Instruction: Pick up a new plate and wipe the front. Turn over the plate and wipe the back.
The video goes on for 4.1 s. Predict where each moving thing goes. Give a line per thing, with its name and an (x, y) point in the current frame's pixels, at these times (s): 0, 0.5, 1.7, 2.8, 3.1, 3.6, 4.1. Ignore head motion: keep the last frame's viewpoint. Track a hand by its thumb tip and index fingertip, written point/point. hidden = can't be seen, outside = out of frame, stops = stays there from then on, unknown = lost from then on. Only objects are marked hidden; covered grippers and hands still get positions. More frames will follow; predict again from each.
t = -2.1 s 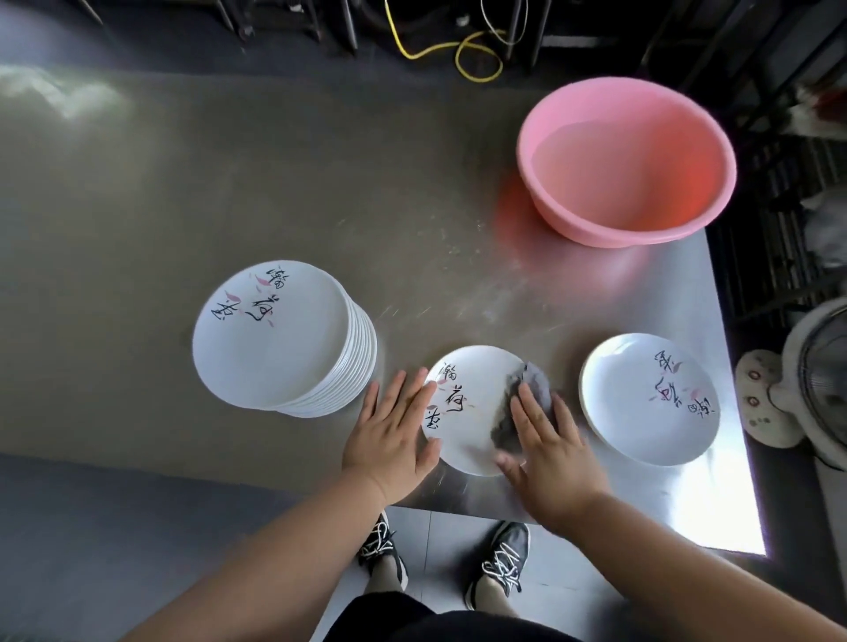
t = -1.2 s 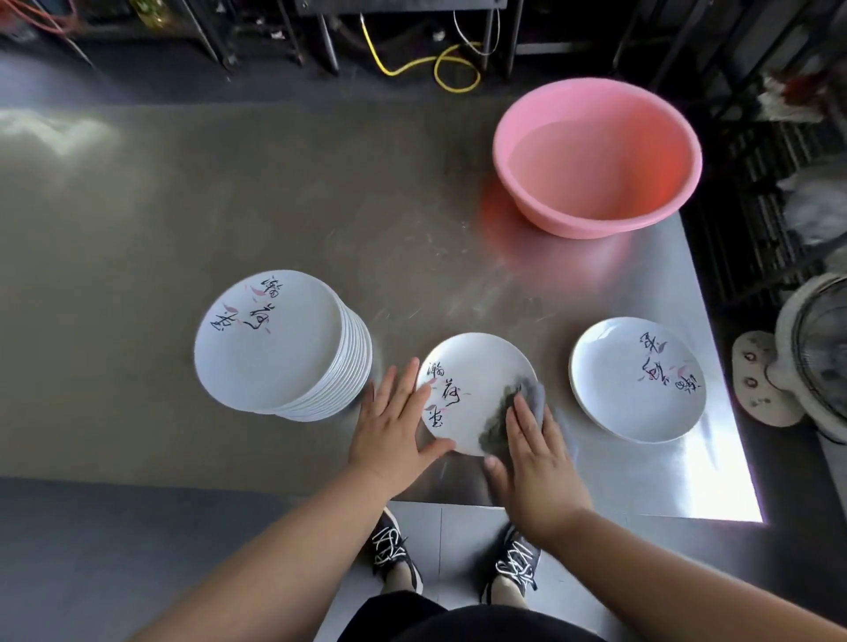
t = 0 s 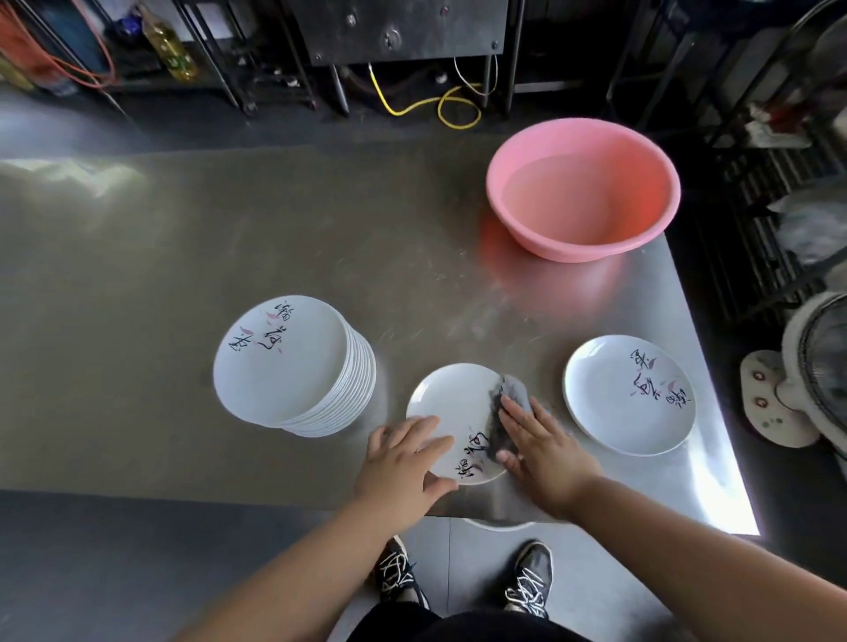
white plate with calligraphy: (463, 422) (464, 413) (470, 385) (468, 230) (483, 233) (486, 188) (490, 128)
gray cleaning cloth: (508, 408) (513, 393) (529, 430) (496, 164) (528, 148) (542, 156) (602, 139)
left hand: (457, 490)/(450, 445) (455, 476)/(454, 440) (442, 377)/(415, 397) (442, 231)/(441, 168) (440, 231)/(438, 167) (419, 195)/(417, 125) (399, 153)/(393, 62)
right hand: (499, 448)/(504, 404) (495, 437)/(504, 394) (530, 350)/(528, 394) (459, 277)/(480, 164) (478, 271)/(517, 143) (494, 257)/(555, 128) (582, 208)/(658, 45)

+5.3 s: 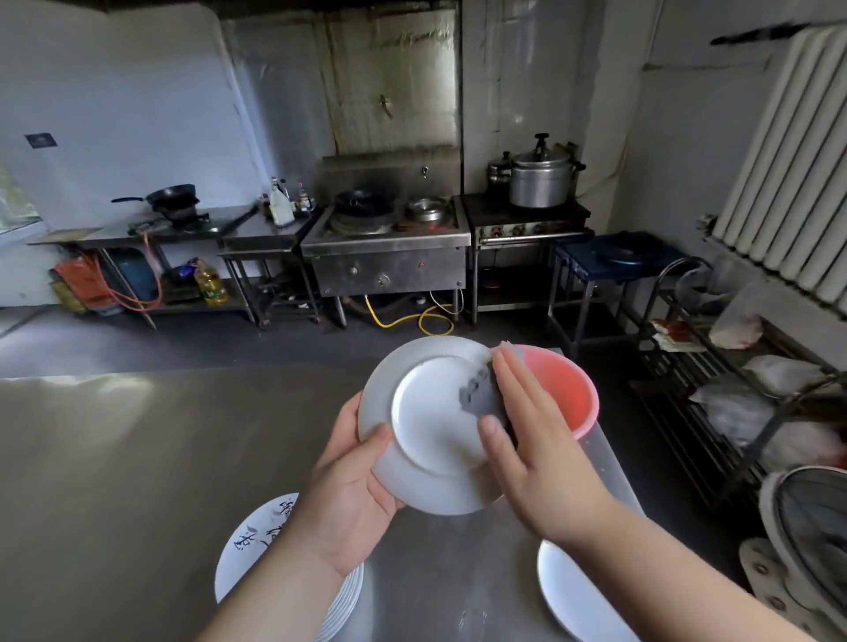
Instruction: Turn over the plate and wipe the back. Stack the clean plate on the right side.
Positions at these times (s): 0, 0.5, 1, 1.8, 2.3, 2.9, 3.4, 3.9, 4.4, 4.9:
white plate with calligraphy: (443, 424) (452, 417) (434, 421) (442, 428) (460, 409) (580, 515) (639, 585) (605, 584) (600, 583) (589, 579)
gray cleaning cloth: (484, 392) (495, 384) (483, 402) (488, 432) (490, 448) (681, 578) (725, 628) (658, 579) (643, 569) (554, 517)
left hand: (393, 424)/(394, 380) (390, 404)/(417, 380) (393, 422)/(400, 391) (392, 418)/(402, 403) (410, 417)/(418, 398) (534, 497)/(531, 480) (597, 530)/(555, 517) (564, 579)/(547, 542) (558, 576)/(528, 536) (458, 538)/(443, 518)
right hand: (481, 414)/(501, 351) (515, 374)/(498, 343) (474, 428)/(501, 367) (477, 472)/(506, 404) (450, 511)/(500, 432) (655, 486)/(651, 542) (696, 584)/(699, 591) (653, 561)/(659, 579) (648, 579)/(648, 565) (537, 528)/(543, 506)

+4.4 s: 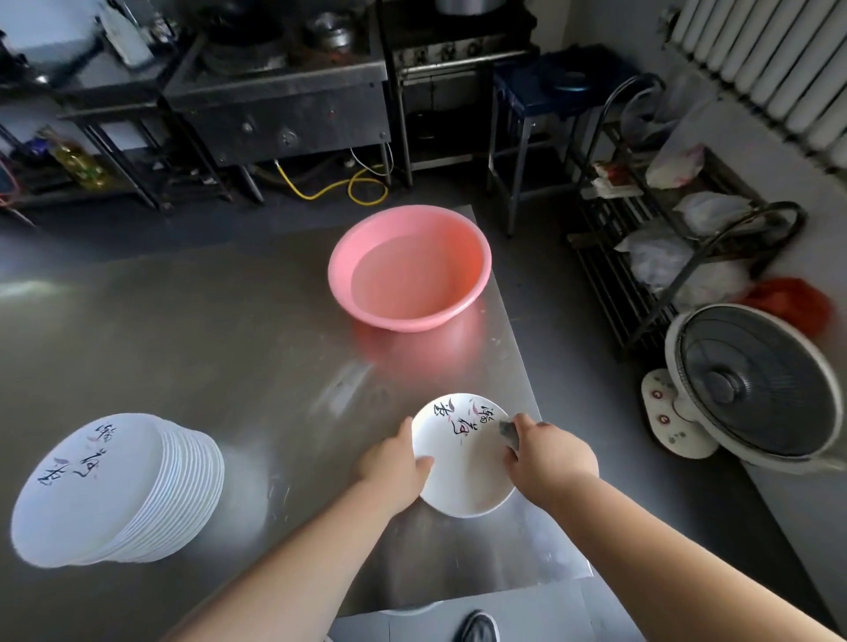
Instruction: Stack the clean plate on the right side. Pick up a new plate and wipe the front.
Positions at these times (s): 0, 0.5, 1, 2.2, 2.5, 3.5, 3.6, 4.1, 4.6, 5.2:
white plate with calligraphy: (466, 454) (444, 457) stops
white plate with calligraphy: (87, 488) (87, 488) (125, 479) (303, 491) (339, 510) (342, 496) (343, 498) stops
gray cleaning cloth: (510, 436) (398, 408) (182, 437) (357, 532) (387, 546) (333, 487) (332, 514) (353, 519) (361, 514) (352, 466)
left hand: (427, 452)/(404, 416) (288, 444)/(282, 422) (28, 503)/(21, 501) (223, 512)/(226, 486) (270, 528)/(277, 501) (288, 547)/(272, 493) stops
right hand: (511, 445)/(516, 430) (373, 424)/(393, 396) (148, 439)/(196, 459) (348, 476)/(355, 493) (382, 498)/(391, 512) (317, 544)/(299, 496) (312, 588)/(300, 536) (309, 626)/(330, 551) (319, 615)/(345, 548) (330, 524)/(344, 459)

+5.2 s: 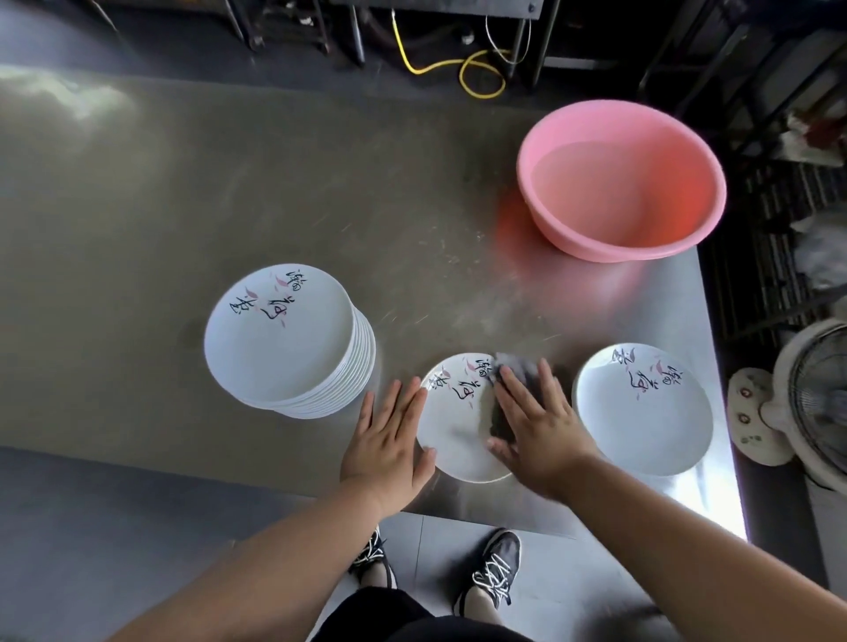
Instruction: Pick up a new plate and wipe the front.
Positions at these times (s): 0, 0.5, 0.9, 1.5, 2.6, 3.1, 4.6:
white plate with calligraphy: (474, 416) (474, 412) (478, 412) (472, 397) stops
gray cleaning cloth: (513, 388) (518, 395) (528, 446) (525, 425) (515, 410) (513, 406) (536, 456)
left hand: (425, 448)/(417, 390) (428, 448)/(416, 390) (437, 448)/(419, 390) (427, 450)/(415, 432) (435, 448)/(438, 420) (453, 467)/(446, 433) (437, 397)/(407, 379)
right hand: (486, 438)/(499, 377) (494, 445)/(505, 391) (493, 499)/(509, 440) (480, 466)/(499, 416) (479, 447)/(502, 402) (488, 449)/(507, 401) (522, 399)/(531, 413)

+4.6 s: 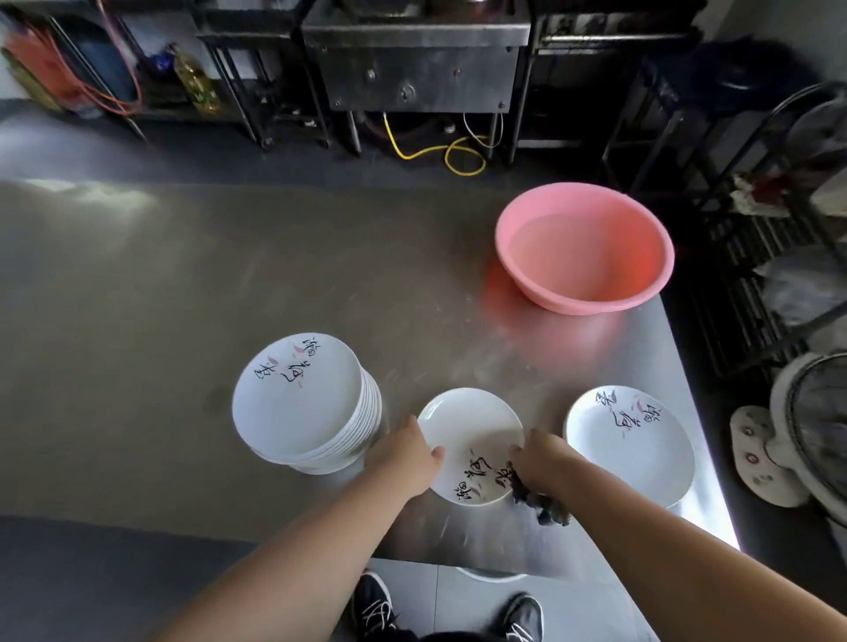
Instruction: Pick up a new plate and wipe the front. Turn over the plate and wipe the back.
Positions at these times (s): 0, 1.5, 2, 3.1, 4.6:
white plate with calligraphy: (470, 446) (514, 265) (524, 228) (560, 218) (570, 204)
gray cleaning cloth: (536, 498) (599, 174) (596, 192) (638, 287) (687, 98)
left hand: (439, 445)/(411, 430) (470, 267)/(484, 200) (469, 245)/(480, 176) (491, 235)/(492, 162) (467, 169)/(494, 103)
right hand: (518, 443)/(528, 456) (505, 269)/(507, 163) (487, 336)/(531, 194) (615, 373)/(641, 245) (710, 159)/outside

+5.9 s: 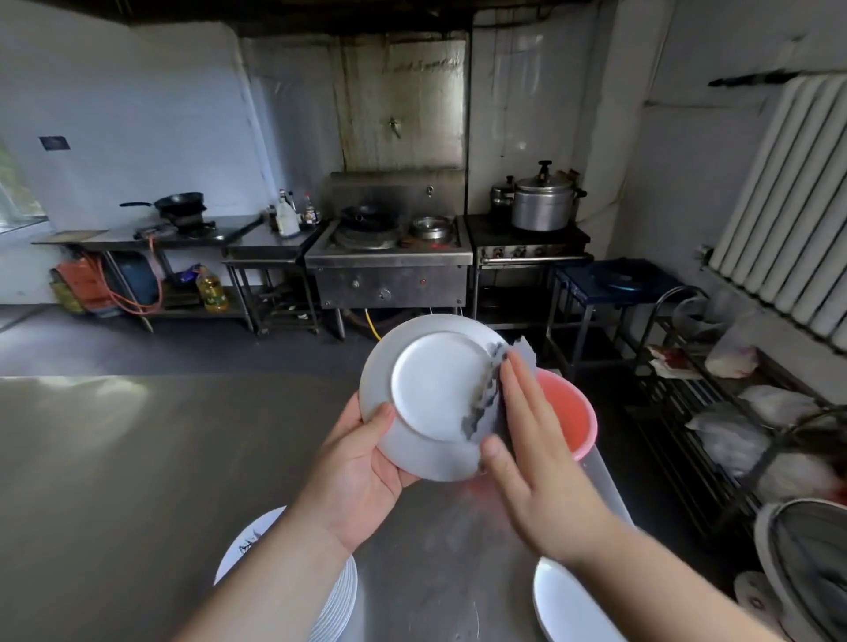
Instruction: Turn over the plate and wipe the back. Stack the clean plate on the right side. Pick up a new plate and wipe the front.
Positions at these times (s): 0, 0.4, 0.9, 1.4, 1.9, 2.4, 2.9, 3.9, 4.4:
white plate with calligraphy: (439, 397) (467, 398) (458, 403) (467, 398) (552, 466) (622, 552) (608, 602) (586, 603) (586, 603)
white plate with calligraphy: (250, 545) (250, 545) (250, 545) (250, 545) (250, 545) (250, 545) (250, 545) (250, 545) (284, 570)
gray cleaning cloth: (495, 387) (532, 392) (504, 439) (512, 421) (652, 531) (716, 619) (671, 633) (535, 546) (363, 596)
left hand: (399, 404)/(408, 371) (427, 413)/(431, 368) (413, 420)/(423, 384) (429, 422)/(434, 387) (497, 462)/(506, 434) (560, 509)/(583, 529) (555, 586)/(543, 576) (442, 541)/(431, 526) (225, 583)/(214, 588)
right hand: (481, 434)/(507, 363) (533, 411)/(540, 360) (470, 493)/(511, 416) (494, 457)/(527, 395) (618, 454)/(641, 495) (674, 544)/(676, 551) (662, 599)/(648, 585) (511, 544)/(517, 517) (334, 559)/(349, 555)

